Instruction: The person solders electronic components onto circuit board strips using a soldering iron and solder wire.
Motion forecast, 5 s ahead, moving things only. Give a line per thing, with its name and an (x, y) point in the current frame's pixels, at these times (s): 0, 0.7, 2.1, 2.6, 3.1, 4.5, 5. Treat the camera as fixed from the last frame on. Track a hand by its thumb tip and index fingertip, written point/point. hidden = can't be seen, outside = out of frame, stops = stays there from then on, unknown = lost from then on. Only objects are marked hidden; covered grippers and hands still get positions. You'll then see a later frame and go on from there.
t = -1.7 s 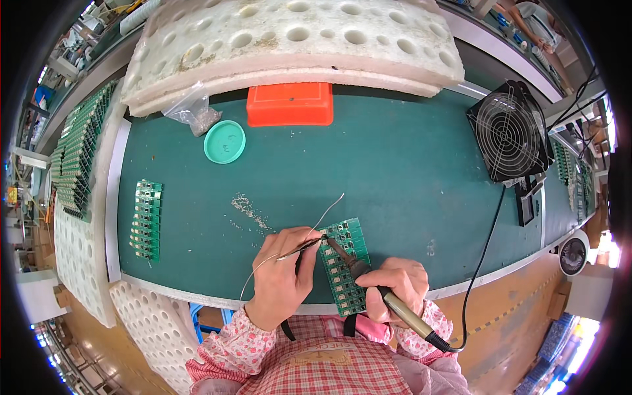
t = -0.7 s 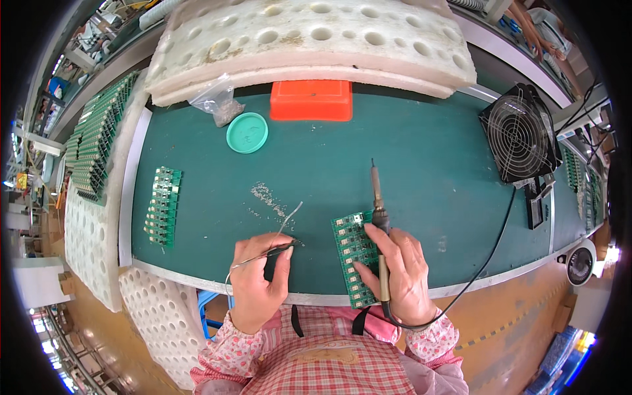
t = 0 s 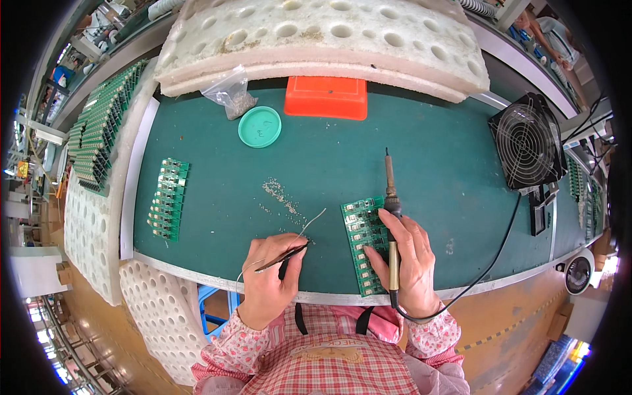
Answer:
soldering iron: (393, 225) (393, 226) (412, 242) (437, 252) (435, 251) (406, 274) (423, 269)
black tweezers: (282, 257) (284, 258) (324, 234) stops
solder wire: (295, 238) (298, 239) (331, 221) stops
left hand: (298, 250)/(300, 243) (302, 251)/(304, 241) (335, 231)/(341, 225) unknown
right hand: (370, 248)/(384, 211) (371, 249)/(384, 210) (382, 252)/(404, 225) (434, 261)/(435, 242) (428, 260)/(431, 241) (387, 265)/(394, 261) (417, 264)/(417, 256)

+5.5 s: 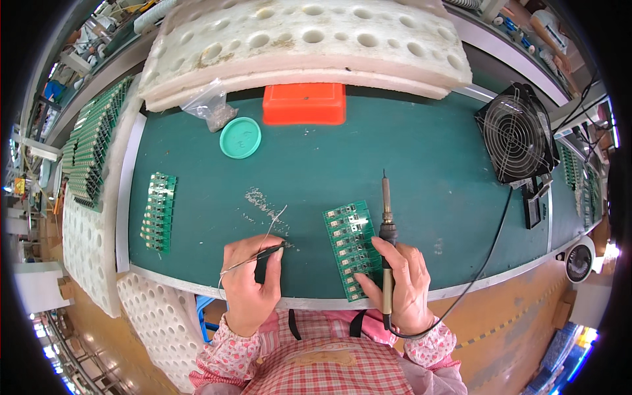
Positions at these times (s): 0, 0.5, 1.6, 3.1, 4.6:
soldering iron: (388, 252) (387, 250) hidden (388, 251) (420, 263)
black tweezers: (261, 255) (271, 266) (274, 269) (304, 252) (305, 252)
solder wire: (266, 236) (282, 247) (287, 251) (316, 233) (318, 234)
left hand: (275, 252)/(277, 245) (285, 261)/(288, 255) (289, 261)/(292, 253) (319, 247)/(323, 239) (320, 248)/(326, 235)

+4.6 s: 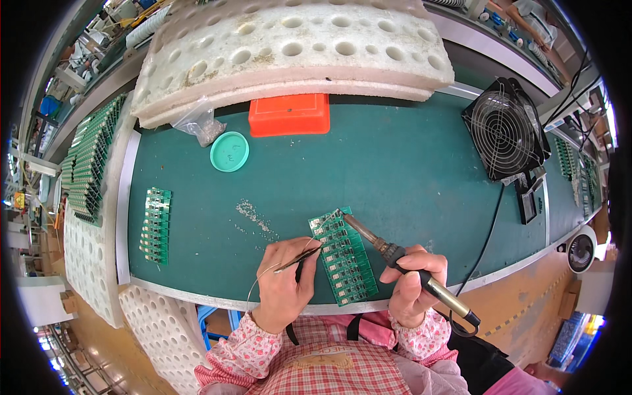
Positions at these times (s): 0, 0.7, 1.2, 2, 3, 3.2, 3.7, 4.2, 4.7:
soldering iron: (408, 266) (391, 277) (383, 285) (380, 288) (367, 242) (376, 242) (378, 242) (378, 243) (384, 247)
black tweezers: (297, 260) (299, 259) (301, 259) (301, 259) (263, 273) (265, 273) (268, 273) (266, 272) (287, 260)
solder wire: (309, 242) (310, 242) (311, 242) (311, 242) (275, 254) (275, 255) (278, 253) (275, 253) (299, 242)
right hand: (406, 276)/(400, 259) (376, 271)/(379, 268) (362, 277)/(367, 275) (364, 280)/(367, 278) (344, 265)/(357, 226) (350, 264)/(366, 227) (352, 264)/(368, 229) (352, 264)/(369, 229) (356, 268)/(376, 232)

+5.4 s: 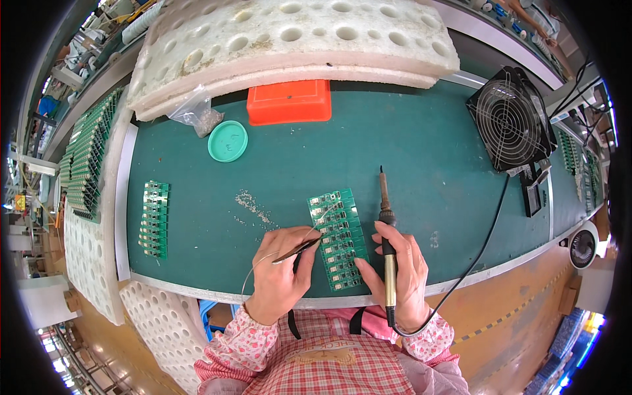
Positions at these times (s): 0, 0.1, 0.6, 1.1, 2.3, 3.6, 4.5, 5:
soldering iron: (388, 239) (388, 239) (414, 267) (413, 266) (389, 271) (393, 277) (391, 283) (373, 244)
solder wire: (308, 232) (309, 232) (311, 230) (312, 229) (311, 230) (312, 227) (312, 229) (295, 232)
right hand: (359, 261)/(379, 224) (359, 261)/(379, 224) (409, 273)/(409, 257) (410, 276)/(406, 259) (371, 263)/(375, 261) (373, 271)/(378, 266) (371, 277)/(375, 273) (351, 269)/(364, 231)

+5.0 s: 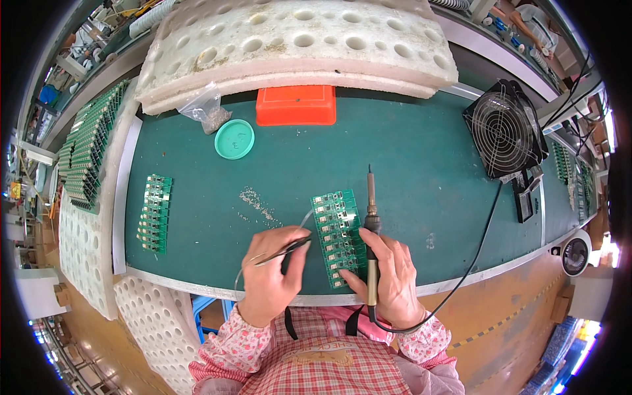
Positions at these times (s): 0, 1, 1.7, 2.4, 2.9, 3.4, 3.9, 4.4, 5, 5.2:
soldering iron: (372, 244) hidden (389, 240) (386, 243) (389, 245) (412, 270) (409, 272) (406, 271) (388, 272) (381, 280)
black tweezers: (285, 250) (269, 262) (295, 250) (298, 250) (298, 251) (298, 250) (299, 250) stops
solder wire: (297, 230) (282, 243) (306, 233) (310, 231) stops
left hand: (301, 245)/(303, 236) (283, 256)/(285, 250) (312, 248)/(315, 239) (312, 246)/(317, 236) stops

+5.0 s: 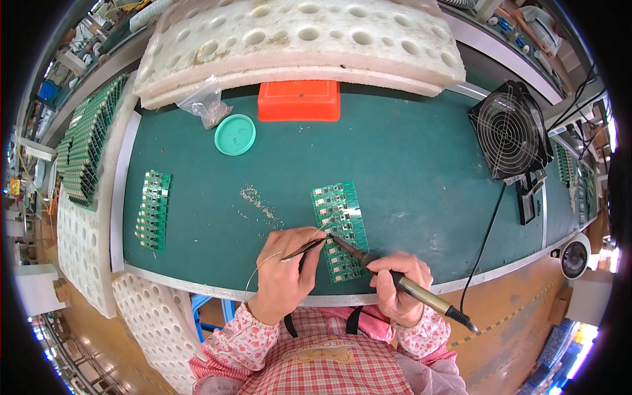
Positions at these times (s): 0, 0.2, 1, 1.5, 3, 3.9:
soldering iron: (391, 274) (383, 281) (406, 283) (412, 277) (414, 281) (410, 282)
black tweezers: (304, 248) (305, 248) (305, 248) (268, 266) (277, 277) (301, 259)
solder wire: (315, 231) (315, 231) (316, 231) (282, 248) (293, 258) (315, 242)
left hand: (315, 244)/(320, 235) (316, 243)/(321, 234) (315, 244)/(320, 235) (286, 261)/(287, 254) (291, 268)/(293, 262) (313, 252)/(319, 244)
right hand: (372, 268)/(375, 264) (366, 276)/(370, 270) (392, 279)/(394, 275) (402, 275)/(402, 270) (405, 279)/(405, 272) (399, 280)/(402, 273)

